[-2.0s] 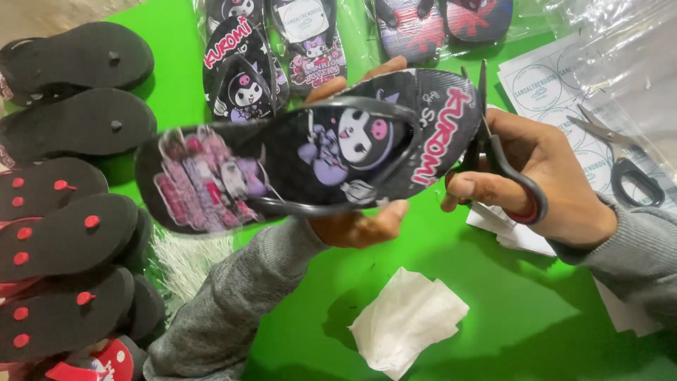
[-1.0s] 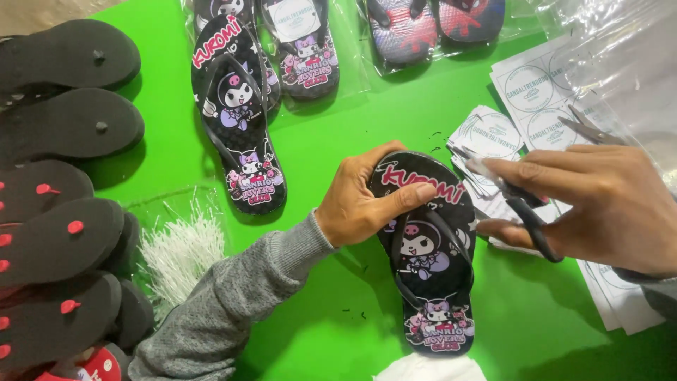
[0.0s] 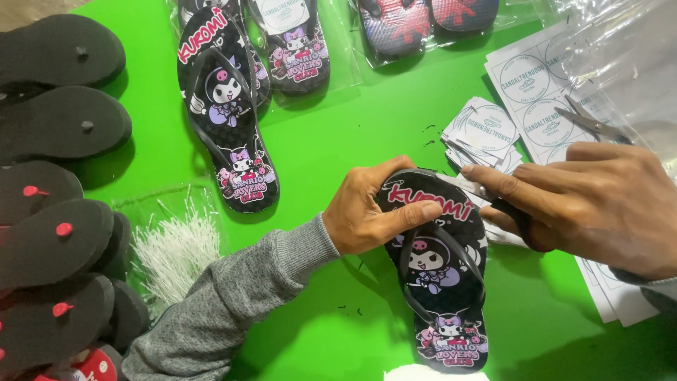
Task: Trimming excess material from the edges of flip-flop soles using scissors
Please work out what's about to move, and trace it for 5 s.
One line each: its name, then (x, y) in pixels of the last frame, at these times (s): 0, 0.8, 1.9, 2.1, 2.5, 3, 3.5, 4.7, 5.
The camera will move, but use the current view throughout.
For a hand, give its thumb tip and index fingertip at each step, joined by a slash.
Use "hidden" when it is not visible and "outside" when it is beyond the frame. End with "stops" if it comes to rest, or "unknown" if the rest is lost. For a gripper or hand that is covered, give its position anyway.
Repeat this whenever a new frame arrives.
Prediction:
black Kuromi flip-flop: (436, 269) (434, 269) (433, 273) (433, 274) (434, 274) (433, 273) (433, 274) (430, 260) (428, 248)
scissors with black and pink handles: (495, 203) (491, 205) (488, 205) (487, 197) (483, 195) (479, 189) (477, 186) (496, 198) (511, 189)
left hand: (435, 211)/(421, 199) (435, 212)/(426, 197) (436, 216)/(425, 199) (436, 215)/(427, 197) (436, 215)/(427, 198) (437, 217)/(428, 199) (437, 217)/(432, 196) (433, 201)/(421, 190) (414, 190)/(413, 162)
right hand: (481, 221)/(465, 171) (477, 224)/(464, 170) (476, 235)/(466, 173) (479, 223)/(466, 169) (482, 214)/(460, 160) (479, 205)/(456, 153) (478, 201)/(452, 155) (484, 217)/(477, 179) (485, 229)/(464, 169)

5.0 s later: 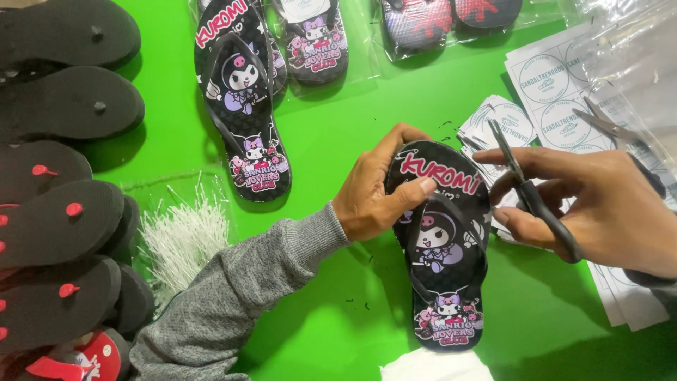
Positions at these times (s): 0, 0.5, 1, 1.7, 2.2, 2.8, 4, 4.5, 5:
black Kuromi flip-flop: (441, 243) (471, 184) (477, 171) (536, 93) (490, 108) (393, 124) (377, 108) stops
scissors with black and pink handles: (526, 188) (573, 129) (577, 128) (630, 177) (596, 172) (535, 200) (501, 206) stops
left hand: (431, 184)/(429, 157) (408, 163)/(423, 104) (422, 162)/(439, 133) (448, 210)/(458, 156) (423, 174)/(440, 166) (428, 174)/(398, 121) (386, 132)/(361, 98) (396, 148)/(366, 107) (392, 145)/(366, 115)
right hand: (497, 228)/(478, 167) (522, 158)/(528, 117) (525, 153)/(542, 113) (598, 130)/(573, 149) (557, 129)/(568, 92) (484, 218)/(503, 185) (475, 217)/(493, 171) (468, 231)/(492, 173) (476, 223)/(489, 176)

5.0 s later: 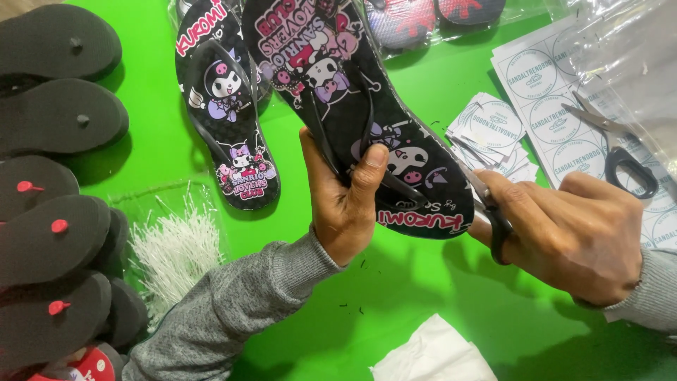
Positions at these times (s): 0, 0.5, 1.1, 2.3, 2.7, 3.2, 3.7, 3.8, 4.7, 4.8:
black Kuromi flip-flop: (358, 114) (368, 118) (376, 120) (409, 143) (401, 136) (388, 127) (376, 117) (394, 132) (406, 110) (397, 108)
scissors with black and pink handles: (489, 206) (489, 203) (487, 201) (502, 209) (500, 212) (504, 233) (506, 240) (518, 216) (541, 140) (509, 144)
left hand: (377, 149)/(351, 118) (385, 151)/(360, 119) (388, 147)/(364, 123) (407, 150)/(398, 119) (399, 143)/(388, 115) (385, 131)/(377, 103) (377, 122)/(364, 96) (394, 138)/(391, 106) (355, 117)/(367, 74) (400, 151)/(349, 85)
right hand: (467, 223)/(478, 175) (466, 219)/(477, 172) (463, 219)/(476, 164) (476, 245)/(457, 148) (478, 254)/(454, 164) (480, 270)/(454, 192) (477, 281)/(451, 210) (477, 242)/(475, 180) (511, 162)/(512, 99) (490, 152)/(486, 105)

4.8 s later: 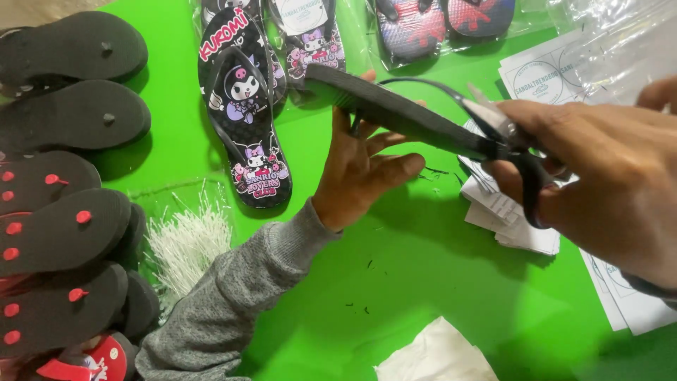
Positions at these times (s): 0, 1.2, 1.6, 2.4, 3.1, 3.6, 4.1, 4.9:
black Kuromi flip-flop: (407, 114) (394, 192) (377, 80) (334, 85) (341, 91) (341, 92) (343, 92) (352, 98)
scissors with black and pink handles: (515, 150) (526, 144) (518, 114) (463, 152) (458, 158) stops
left hand: (410, 155)/(361, 92) (367, 134)/(445, 188) (384, 156)/(354, 75) (357, 109)/(319, 82) (359, 113)/(318, 77) (362, 116)/(322, 84) (365, 118)/(327, 87) (371, 123)/(338, 94)
right hand: (497, 158)/(493, 112) (510, 177)/(494, 116) (465, 154)/(476, 110) (435, 177)/(450, 122) (432, 173)/(444, 119) (431, 177)/(448, 121) (435, 176)/(448, 123) (435, 171)/(447, 123)

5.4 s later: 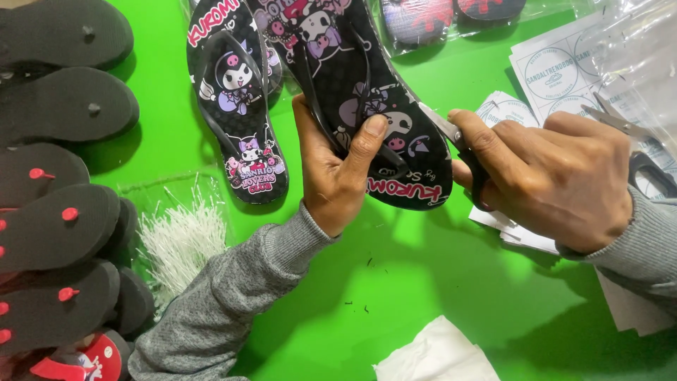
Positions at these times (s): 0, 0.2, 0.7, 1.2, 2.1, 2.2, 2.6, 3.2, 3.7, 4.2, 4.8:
black Kuromi flip-flop: (358, 90) (357, 90) (363, 91) (367, 94) (374, 100) (373, 101) (377, 102) (374, 99) (354, 90) (357, 92) (363, 96)
scissors with black and pink handles: (463, 150) (465, 151) (464, 147) (465, 146) (464, 146) (464, 146) (465, 146) (483, 125) (469, 145) (467, 149) (462, 146)
left hand: (377, 119)/(341, 87) (378, 119)/(342, 86) (382, 123)/(349, 92) (389, 129)/(357, 100) (396, 136)/(365, 104) (395, 135)/(365, 106) (398, 137)/(368, 102) (393, 130)/(365, 95) (373, 115)/(338, 78) (376, 120)/(341, 83) (384, 125)/(353, 96)
right hand: (447, 161)/(457, 115) (442, 160)/(453, 109) (454, 158)/(457, 114) (456, 148)/(456, 106) (479, 135)/(458, 110) (467, 139)/(461, 118) (490, 133)/(456, 107) (468, 143)/(474, 101) (452, 154)/(452, 108) (453, 160)/(457, 118) (458, 152)/(454, 115)

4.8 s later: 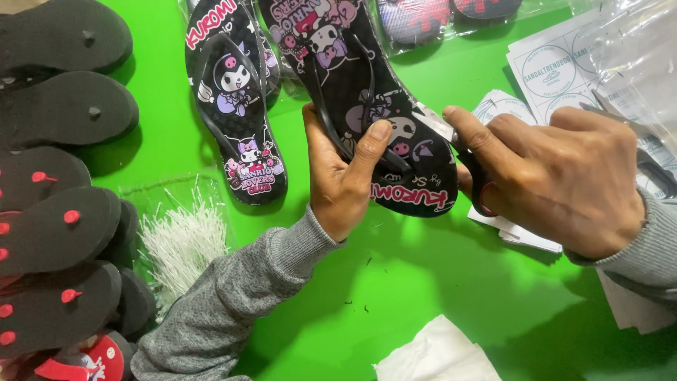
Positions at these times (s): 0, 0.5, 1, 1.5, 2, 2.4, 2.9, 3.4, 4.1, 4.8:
black Kuromi flip-flop: (361, 97) (360, 94) (360, 96) (369, 102) (344, 82) (337, 79) (338, 83) (337, 79) (336, 82) (322, 74)
left hand: (381, 126)/(350, 97) (381, 126)/(351, 96) (383, 126)/(352, 95) (389, 130)/(358, 98) (361, 110)/(324, 73) (354, 104)/(310, 63) (353, 108)/(318, 75) (355, 104)/(314, 67) (351, 105)/(316, 72) (339, 99)/(298, 64)
right hand: (456, 152)/(451, 115) (449, 151)/(451, 110) (450, 162)/(457, 113) (452, 147)/(456, 111) (452, 167)/(455, 116) (447, 155)/(451, 112) (441, 164)/(456, 123) (436, 176)/(455, 118) (436, 168)/(455, 123) (428, 171)/(450, 117)

